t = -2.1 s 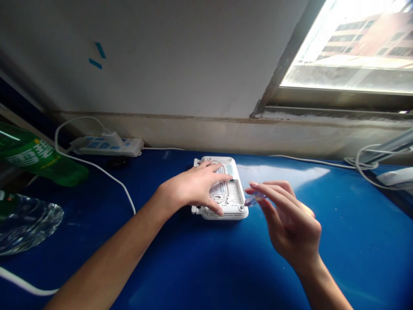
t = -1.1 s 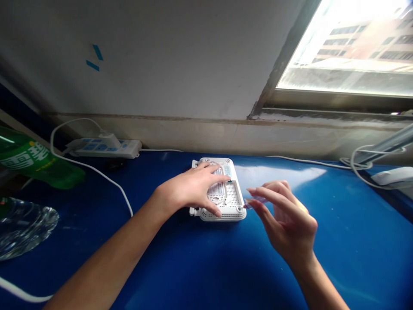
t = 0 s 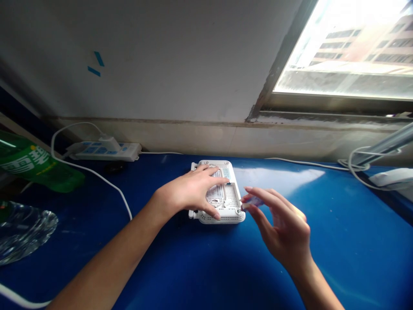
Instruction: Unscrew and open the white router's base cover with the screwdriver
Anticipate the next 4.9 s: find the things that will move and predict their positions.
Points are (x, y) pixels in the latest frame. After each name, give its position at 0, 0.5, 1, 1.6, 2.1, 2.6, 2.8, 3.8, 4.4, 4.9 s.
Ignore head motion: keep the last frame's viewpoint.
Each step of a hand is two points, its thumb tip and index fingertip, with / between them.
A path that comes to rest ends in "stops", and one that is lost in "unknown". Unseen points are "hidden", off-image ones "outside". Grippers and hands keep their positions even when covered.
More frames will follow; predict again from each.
white router: (219, 191) (219, 191) (220, 192) (219, 192) (219, 191) (219, 192) (218, 191) (224, 195) (222, 196) (248, 188)
screwdriver with clear handle: (250, 203) (247, 203) (246, 204) (248, 203) (252, 203) (254, 204) (253, 202) (267, 189) (270, 189) hidden
left hand: (221, 221)/(229, 181) (221, 222)/(229, 181) (222, 222)/(229, 182) (222, 222)/(229, 181) (221, 221)/(229, 181) (219, 220)/(228, 181) (219, 221)/(229, 181) (219, 232)/(221, 225) (236, 229)/(254, 183) (254, 222)/(263, 150)
right hand: (247, 208)/(245, 191) (243, 204)/(239, 195) (246, 209)/(241, 193) (245, 207)/(242, 187) (248, 204)/(249, 190) (248, 202)/(250, 190) (244, 204)/(246, 185) (264, 203)/(258, 201) (267, 198)/(260, 190) (265, 207)/(264, 174)

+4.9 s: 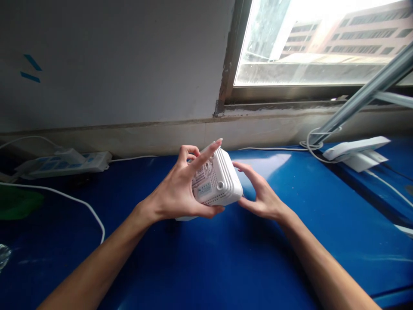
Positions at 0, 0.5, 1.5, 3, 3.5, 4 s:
white router: (210, 181) (215, 182) (190, 197) (194, 195) stops
left hand: (219, 211)/(219, 143) (230, 217)/(210, 132) (173, 205)/(172, 183) (161, 192)/(164, 182) (162, 194)/(166, 181) (168, 198)/(171, 181)

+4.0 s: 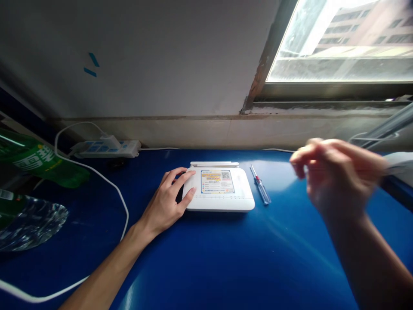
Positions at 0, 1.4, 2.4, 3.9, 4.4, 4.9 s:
white router: (217, 188) (217, 188) (217, 188) (221, 186) (238, 161) (209, 175)
screwdriver with clear handle: (260, 185) (260, 185) (260, 185) (266, 176) (265, 178) (263, 175)
left hand: (192, 187)/(195, 173) (185, 182)/(175, 198) (188, 182)/(188, 170) (231, 216)/(245, 174) (241, 193)/(243, 130) (197, 196)/(187, 141)
right hand: (289, 154)/(281, 168) (264, 171)/(283, 189) (255, 186)/(254, 175) (258, 183)/(256, 183) (258, 184)/(255, 183) (257, 180)/(254, 181)

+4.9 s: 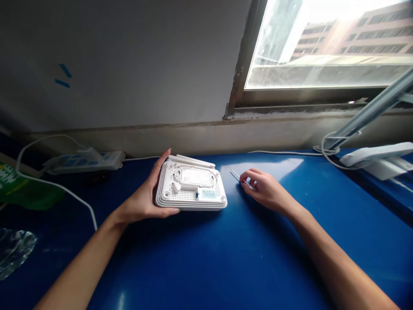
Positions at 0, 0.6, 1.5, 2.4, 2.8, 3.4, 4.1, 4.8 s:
white router: (192, 184) (200, 190) (202, 191) stops
screwdriver with clear handle: (243, 181) (241, 178) (239, 175) (236, 163) (225, 165) (225, 165) (225, 169) (227, 169)
left hand: (182, 207)/(170, 150) (188, 216)/(183, 166) (196, 214)/(192, 176) (204, 220)/(202, 175) (203, 220)/(208, 179) (204, 220)/(207, 181) (205, 219)/(206, 179) (207, 218)/(208, 178)
right hand: (243, 183)/(241, 184) (242, 180)/(241, 182) (237, 176)/(238, 172) (237, 166)/(229, 162) (228, 170)/(219, 166) (219, 161)/(210, 157) (219, 159)/(208, 156) (225, 165)/(207, 148)

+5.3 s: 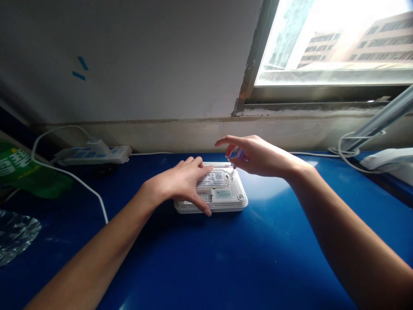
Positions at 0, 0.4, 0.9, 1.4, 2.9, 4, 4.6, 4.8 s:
right hand: (230, 159)/(216, 148) (229, 155)/(220, 152) (230, 155)/(222, 155) (229, 155)/(223, 156) (224, 157)/(220, 157) (224, 157)/(219, 153) (227, 155)/(221, 156) (234, 161)/(215, 148)

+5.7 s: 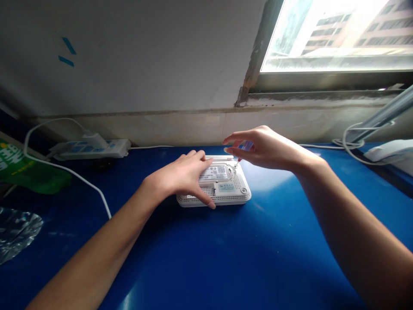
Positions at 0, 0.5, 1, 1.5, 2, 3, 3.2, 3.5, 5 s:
right hand: (229, 151)/(223, 146) (235, 150)/(217, 140) (238, 150)/(219, 141) (237, 151)/(218, 143) (229, 154)/(218, 144) (226, 148)/(222, 148) (237, 153)/(217, 137) (230, 148)/(219, 143) unknown

